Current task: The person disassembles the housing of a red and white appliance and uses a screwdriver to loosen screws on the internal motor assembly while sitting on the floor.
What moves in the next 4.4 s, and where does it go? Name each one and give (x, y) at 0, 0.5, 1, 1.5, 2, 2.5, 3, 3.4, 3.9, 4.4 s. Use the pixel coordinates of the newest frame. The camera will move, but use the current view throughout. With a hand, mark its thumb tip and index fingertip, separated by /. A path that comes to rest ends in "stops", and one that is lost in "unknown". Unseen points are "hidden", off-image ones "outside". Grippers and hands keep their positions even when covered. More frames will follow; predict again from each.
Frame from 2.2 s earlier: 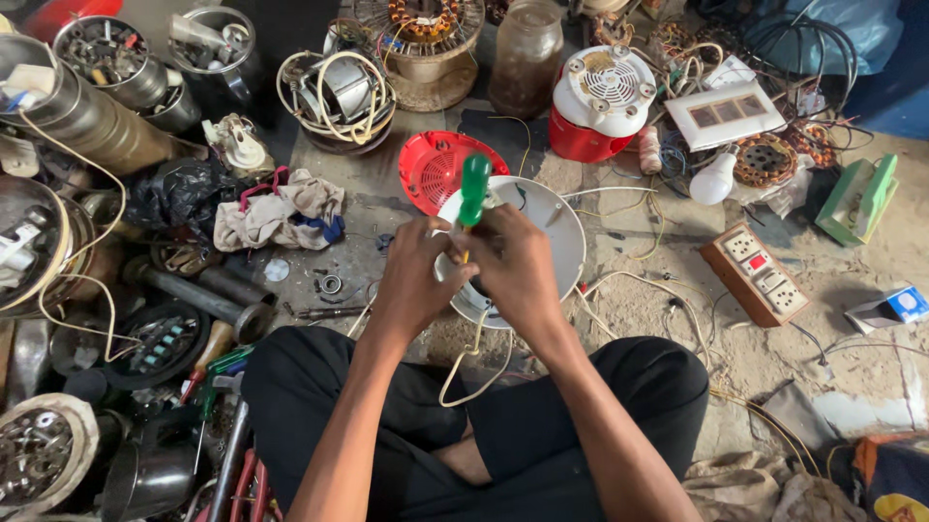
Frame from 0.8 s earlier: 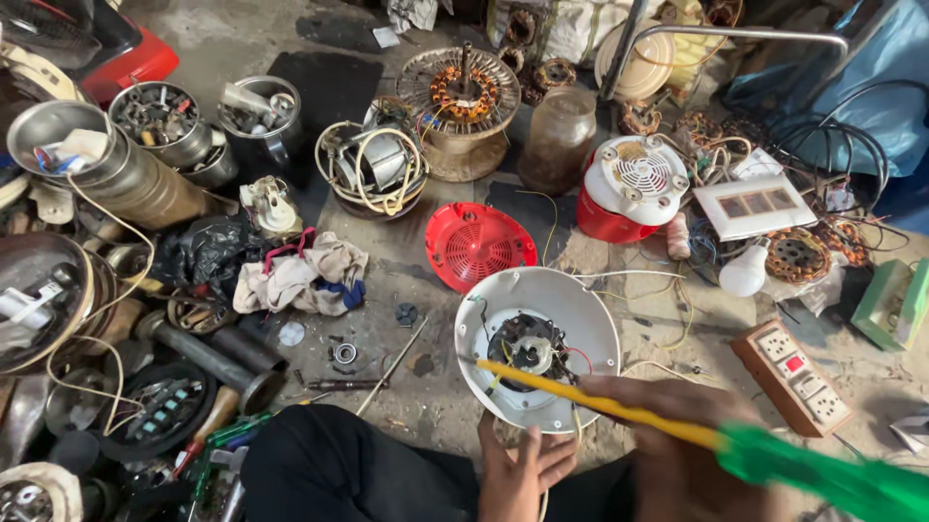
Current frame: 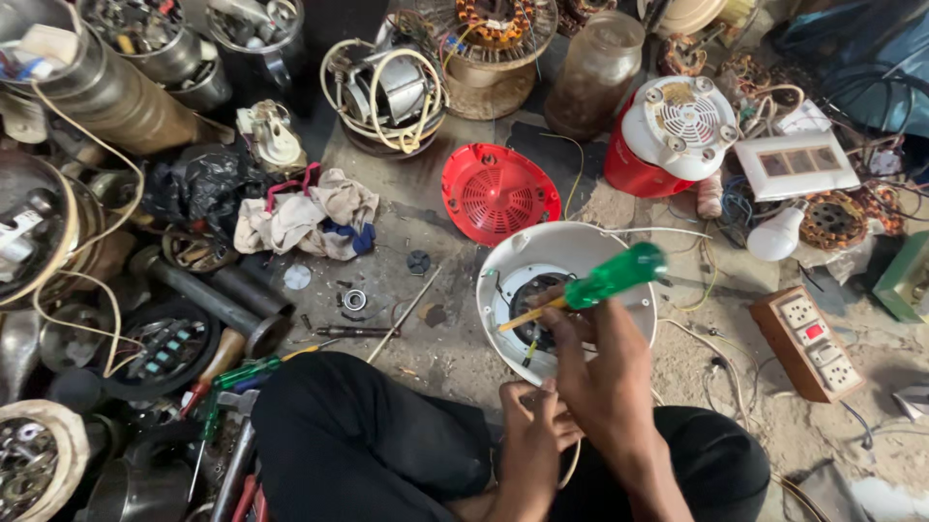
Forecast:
green-handled screwdriver with yellow shaft: (569, 297) (557, 299) (563, 297) (566, 299) (566, 303) (555, 290) (561, 294) (564, 281) (564, 264) (541, 269)
left hand: (550, 388)/(543, 387) (501, 370)/(474, 340) (523, 385)/(492, 348) (505, 397)/(479, 358) (501, 377)/(474, 340) (517, 320)/(526, 301) (518, 314)/(522, 301) (528, 310)/(534, 293) (527, 299)/(535, 283) (528, 307)/(538, 286)
right hand: (553, 317)/(556, 295) (546, 314)/(544, 295) (553, 310)/(552, 288) (556, 313)/(552, 293) (553, 320)/(552, 299) (527, 304)/(551, 265) (565, 218)/(585, 300) (598, 202)/(538, 281) (521, 239)/(538, 273) (529, 283)/(540, 253)

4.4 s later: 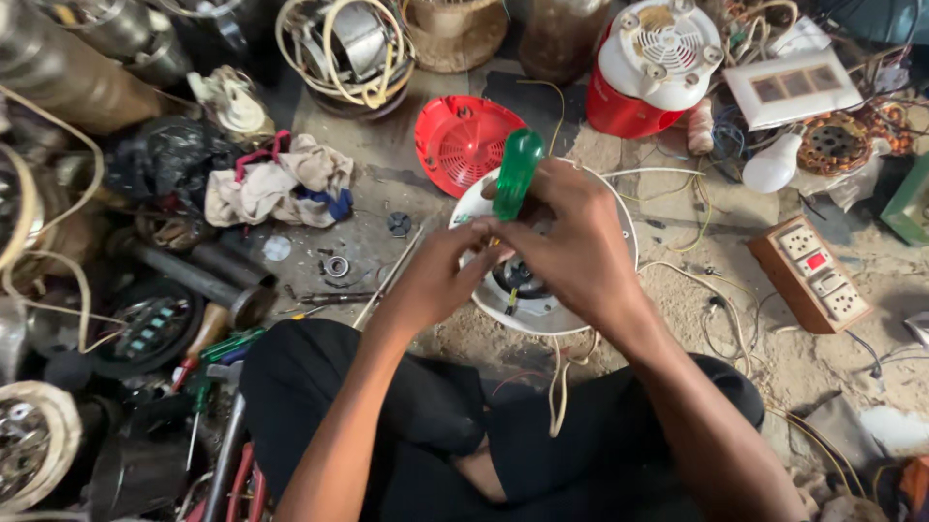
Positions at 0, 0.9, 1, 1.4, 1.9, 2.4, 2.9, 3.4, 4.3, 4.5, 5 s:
green-handled screwdriver with yellow shaft: (505, 210) (512, 228) (521, 246) (524, 247) (498, 246) (478, 232) (468, 232) (528, 241) (514, 244) (499, 256) (527, 237)
white appliance housing with motor and cord: (543, 249) (534, 256) (536, 260) (541, 262) (547, 259) (555, 266) (556, 262) (546, 261) (549, 261) (545, 263) (528, 263)
left hand: (502, 255)/(511, 233) (489, 271)/(503, 254) (500, 270)/(497, 249) (498, 269)/(498, 251) (494, 265)/(477, 253) (494, 270)/(491, 256) (492, 260)/(478, 262) (498, 276)/(495, 255) (470, 278)/(488, 279) (468, 278)/(483, 290) (454, 279)/(460, 289)
right hand: (494, 226)/(503, 194) (512, 241)/(518, 168) (486, 244)/(508, 160) (501, 243)/(521, 125) (475, 256)/(496, 194) (474, 255)/(485, 216) (461, 280)/(483, 237) (494, 255)/(494, 233) (508, 262)/(494, 241) (488, 275)/(487, 256) (524, 255)/(503, 225)

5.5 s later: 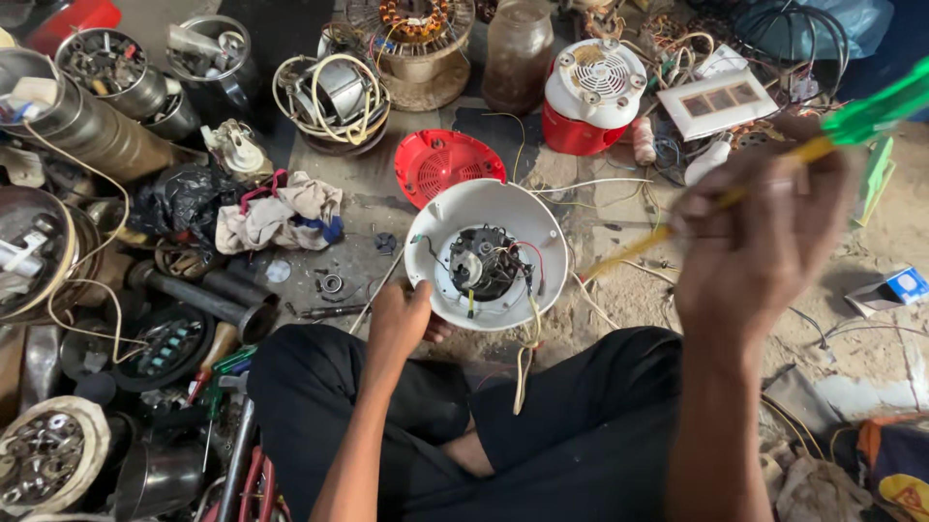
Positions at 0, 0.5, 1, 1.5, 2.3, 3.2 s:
green-handled screwdriver with yellow shaft: (777, 167) (571, 302) (567, 336) (568, 332) (570, 334) (568, 326)
left hand: (427, 280)/(437, 295) (421, 269)/(418, 247) (391, 256)/(429, 250) (411, 319)/(447, 315) (458, 337)/(459, 329) (448, 329)/(465, 333)
right hand: (765, 155)/(768, 138) (548, 262)/(541, 257) (550, 293)/(547, 293) (548, 290)/(544, 287) (553, 281)/(553, 290) (555, 285)/(557, 283)

